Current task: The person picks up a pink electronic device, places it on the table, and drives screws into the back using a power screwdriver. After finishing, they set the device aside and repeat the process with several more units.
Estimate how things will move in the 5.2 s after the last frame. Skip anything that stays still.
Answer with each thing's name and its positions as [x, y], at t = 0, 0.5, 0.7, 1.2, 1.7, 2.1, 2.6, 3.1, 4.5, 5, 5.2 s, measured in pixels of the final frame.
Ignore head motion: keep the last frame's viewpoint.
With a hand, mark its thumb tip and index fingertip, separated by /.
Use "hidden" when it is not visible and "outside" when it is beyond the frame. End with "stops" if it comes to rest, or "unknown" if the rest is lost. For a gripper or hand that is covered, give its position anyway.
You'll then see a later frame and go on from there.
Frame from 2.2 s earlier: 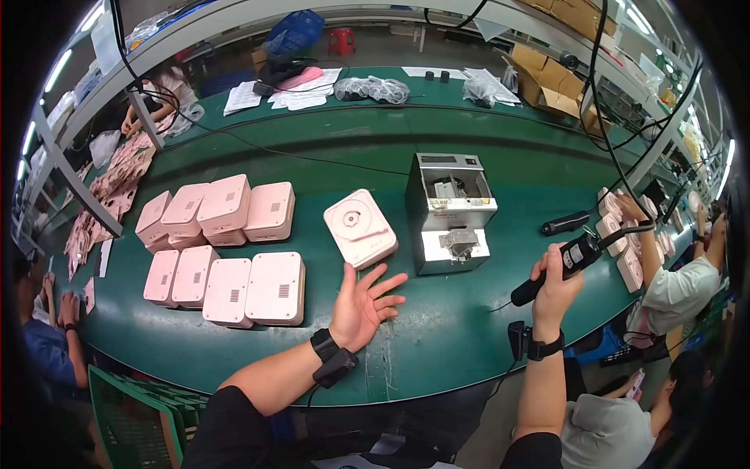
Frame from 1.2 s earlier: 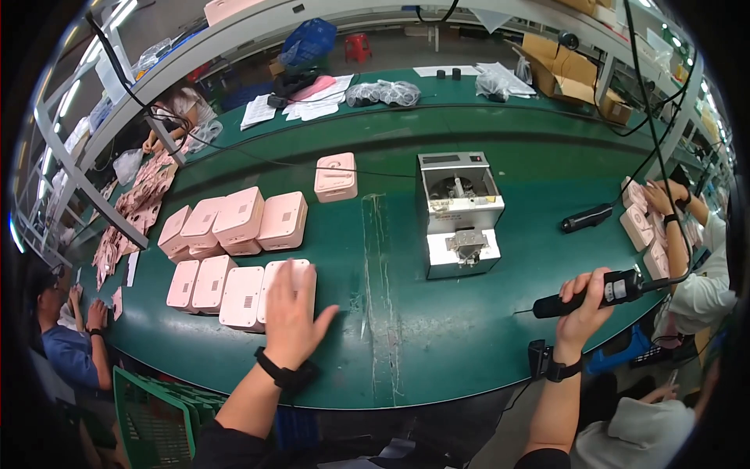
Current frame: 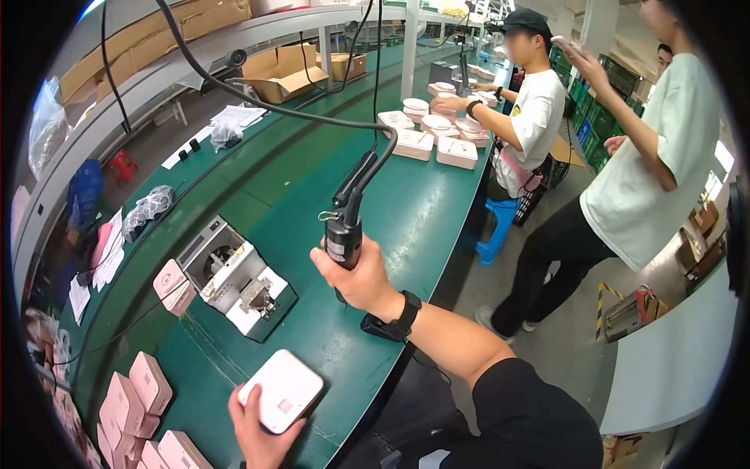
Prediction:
black power screwdriver: [343, 249] [285, 228] [243, 236] [241, 253] [261, 268] [250, 272] [243, 245] [243, 278] [207, 325] [210, 324] [226, 282]
pink electronic device: [281, 390] [293, 357] [291, 363] [292, 361] [292, 362] [292, 363] [301, 356] stops
left hand: [299, 424]/[255, 388] [307, 396]/[269, 359] [306, 401]/[270, 364] [308, 399]/[274, 366] [306, 400]/[276, 366] [307, 399]/[275, 365] [313, 390]/[285, 353] stops
right hand: [318, 250]/[328, 249] [257, 203]/[261, 213] [213, 208]/[223, 217] [208, 231]/[222, 239] [236, 248]/[244, 255] [225, 255]/[236, 261] [212, 216]/[219, 230] [219, 250]/[223, 263] [188, 315]/[194, 313] [190, 314]/[199, 313] [203, 258]/[208, 264]

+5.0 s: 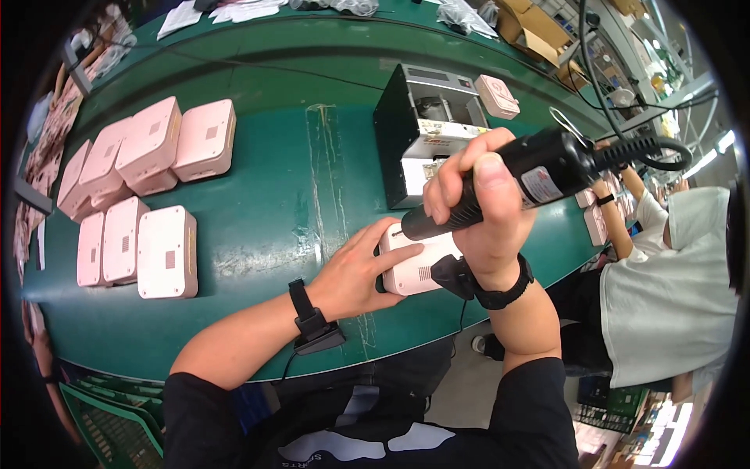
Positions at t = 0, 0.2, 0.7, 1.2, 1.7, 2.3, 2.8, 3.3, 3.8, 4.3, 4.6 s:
black power screwdriver: [497, 186] [548, 177] [557, 180] [577, 263] [565, 266] [549, 151] [562, 284] [546, 292] [568, 169] [549, 263] [554, 155]
right hand: [497, 158]/[473, 155] [563, 142]/[536, 139] [577, 146]/[547, 144] [607, 251]/[576, 235] [589, 256]/[561, 244] [563, 113]/[536, 113] [617, 284]/[569, 250] [577, 306]/[546, 266] [600, 136]/[564, 131] [616, 228]/[566, 216] [588, 115]/[554, 113]

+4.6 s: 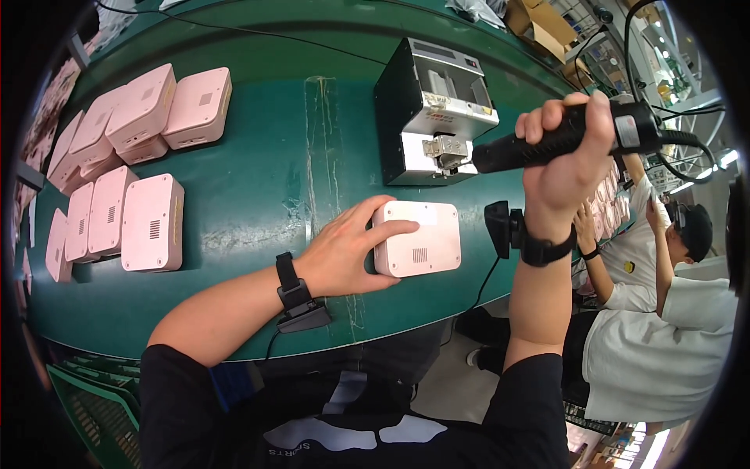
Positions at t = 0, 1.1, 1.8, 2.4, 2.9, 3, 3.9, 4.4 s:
black power screwdriver: [562, 137] [499, 285] [587, 263] [549, 214] [549, 230] [549, 231] [557, 238] [553, 245]
pink electronic device: [409, 233] [396, 236] [425, 272] [314, 86] [469, 34] stops
black and silver screw feeder machine: [435, 113] [435, 113] [435, 113] [435, 113] [434, 117] [430, 116] [421, 128] [421, 128]
right hand: [600, 100]/[565, 95] [554, 313]/[506, 247] [623, 254]/[600, 232] [556, 191]/[546, 195] [548, 205]/[542, 210] [547, 205]/[542, 211] [563, 213]/[556, 213] [561, 222]/[559, 217]

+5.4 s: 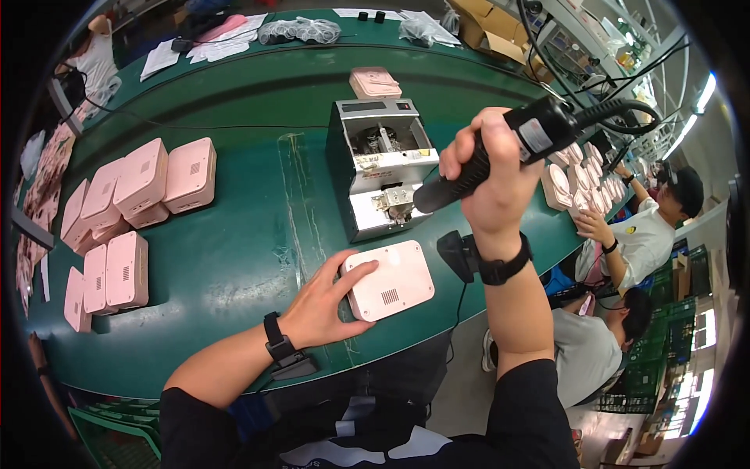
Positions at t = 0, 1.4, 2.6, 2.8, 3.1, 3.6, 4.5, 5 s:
black power screwdriver: [497, 156] [510, 178] [477, 193] [490, 168] [469, 199] [403, 223] [484, 160] [523, 259]
right hand: [497, 116]/[479, 119] [520, 145]/[500, 143] [484, 159]/[461, 160] [500, 130]/[476, 131] [487, 158]/[453, 161] [420, 204]/[390, 194] [499, 124]/[473, 129] [561, 240]/[525, 228]

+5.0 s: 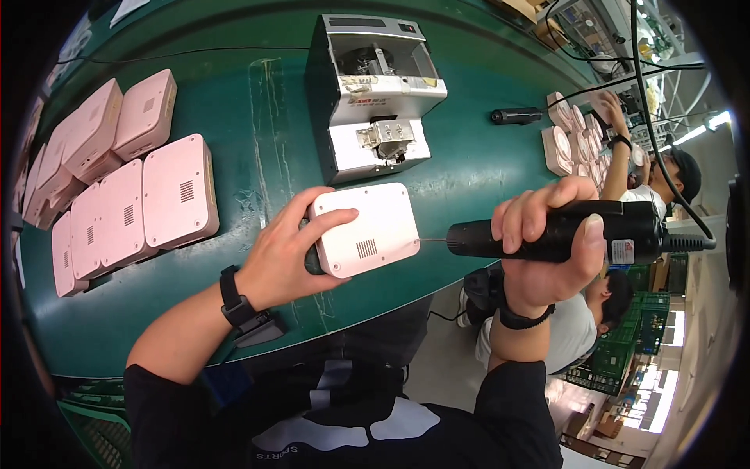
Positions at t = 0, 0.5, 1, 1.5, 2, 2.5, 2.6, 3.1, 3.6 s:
black power screwdriver: [553, 234] [533, 240] [553, 130] [534, 245] [506, 268] [559, 186] [554, 143] [516, 264] [408, 312]
pink electronic device: [364, 229] [365, 212] [351, 230] [328, 225] [330, 223] [344, 233] [345, 236] [323, 235] [308, 235]
right hand: [602, 222]/[559, 197] [585, 235]/[540, 210] [599, 97]/[551, 79] [612, 247]/[547, 195] [558, 286]/[508, 231] [611, 162]/[553, 133] [601, 113]/[552, 92] [626, 263]/[538, 203] [454, 408]/[428, 259]

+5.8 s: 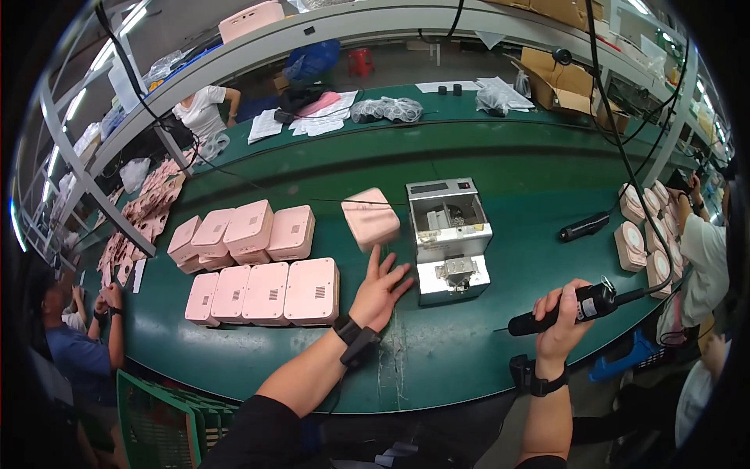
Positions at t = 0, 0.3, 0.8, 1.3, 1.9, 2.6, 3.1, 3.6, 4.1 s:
black power screwdriver: [565, 311] [565, 315] [564, 309] [554, 270] [526, 265] [518, 246] [512, 233] [490, 262] [483, 257]
pink electronic device: [370, 218] [371, 187] stops
pink electronic device: [312, 291] [312, 291] [394, 347] [437, 333] [433, 335] [435, 335] [434, 334] stops
left hand: [394, 274]/[402, 268] [389, 309]/[379, 275] [383, 377]/[408, 342] [417, 374]/[427, 319] [417, 372]/[427, 319] stops
right hand: [567, 289]/[566, 286] [576, 292]/[572, 289] [572, 284]/[568, 283] [567, 236]/[554, 237] [527, 229]/[517, 234] unknown

